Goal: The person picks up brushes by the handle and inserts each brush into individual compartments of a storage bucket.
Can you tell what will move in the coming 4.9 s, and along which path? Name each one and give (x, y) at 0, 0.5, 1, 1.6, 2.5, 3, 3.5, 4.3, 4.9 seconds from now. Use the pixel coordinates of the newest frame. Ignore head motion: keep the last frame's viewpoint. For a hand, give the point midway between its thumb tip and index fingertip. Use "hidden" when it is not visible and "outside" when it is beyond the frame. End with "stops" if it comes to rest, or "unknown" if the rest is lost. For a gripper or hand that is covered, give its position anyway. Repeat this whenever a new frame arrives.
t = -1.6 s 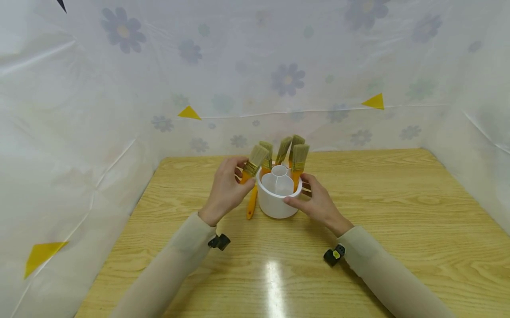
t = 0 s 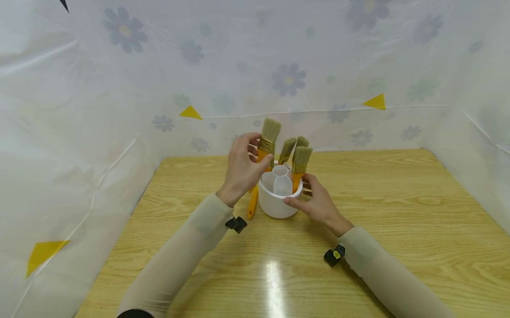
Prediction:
paintbrush with orange handle: (264, 154) (266, 149) (267, 146) (269, 152) (267, 161) (266, 167) (266, 173) (268, 177) (268, 179)
left hand: (269, 145) (271, 141) (272, 137) (273, 144) (270, 152) (269, 159) (269, 166) (270, 171) (267, 171)

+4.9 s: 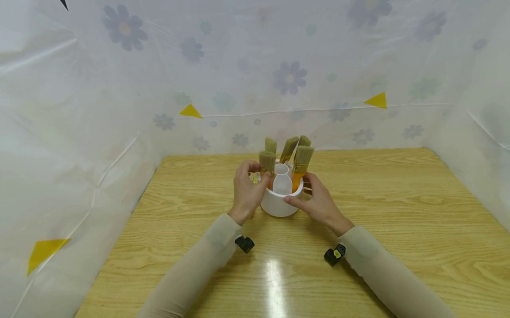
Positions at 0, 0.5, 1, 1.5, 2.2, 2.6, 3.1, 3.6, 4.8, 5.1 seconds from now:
left hand: (268, 170) (265, 170) (263, 171) (258, 172) (252, 176) (252, 179) (255, 186) (255, 192) (257, 200) (255, 201)

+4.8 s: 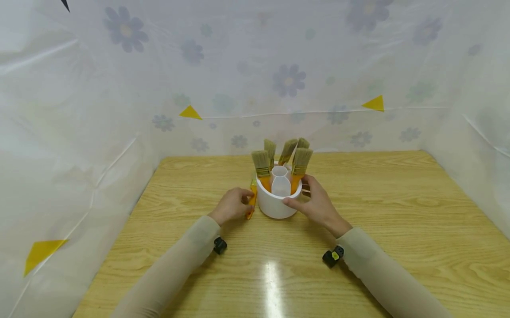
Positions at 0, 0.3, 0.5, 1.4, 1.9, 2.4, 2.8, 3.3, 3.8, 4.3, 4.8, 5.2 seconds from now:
paintbrush with orange handle: (253, 197) (252, 197) (250, 197) (247, 199) (248, 198) (244, 201) (243, 201) (243, 200) (243, 200) (244, 200) (243, 201) (239, 200)
left hand: (256, 201) (253, 202) (252, 203) (250, 197) (252, 197) (248, 199) (248, 198) (249, 196) (248, 197) (249, 197) (247, 198) (244, 199)

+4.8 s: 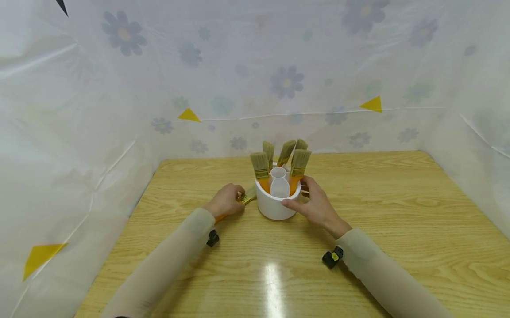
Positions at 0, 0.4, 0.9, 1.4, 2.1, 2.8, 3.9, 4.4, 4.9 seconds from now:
paintbrush with orange handle: (241, 202) (237, 202) (231, 200) (228, 200) (229, 200) (227, 199) (235, 187) (246, 181) (255, 180)
left hand: (246, 200) (243, 200) (238, 197) (236, 197) (237, 196) (235, 192) (242, 179) (253, 173) (261, 172)

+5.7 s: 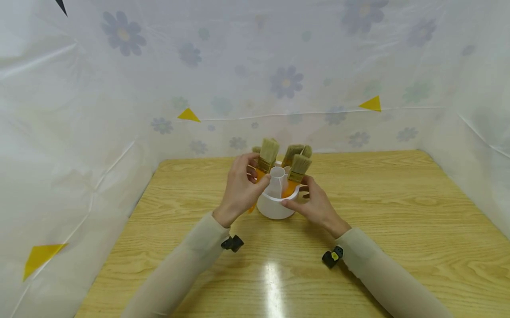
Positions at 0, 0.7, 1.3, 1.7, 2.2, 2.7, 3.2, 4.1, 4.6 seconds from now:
paintbrush with orange handle: (262, 173) (264, 166) (264, 161) (264, 161) (265, 165) (266, 169) (267, 172) (272, 184) (271, 185)
left hand: (268, 166) (269, 157) (268, 152) (268, 151) (268, 155) (269, 161) (269, 164) (265, 169) (267, 172)

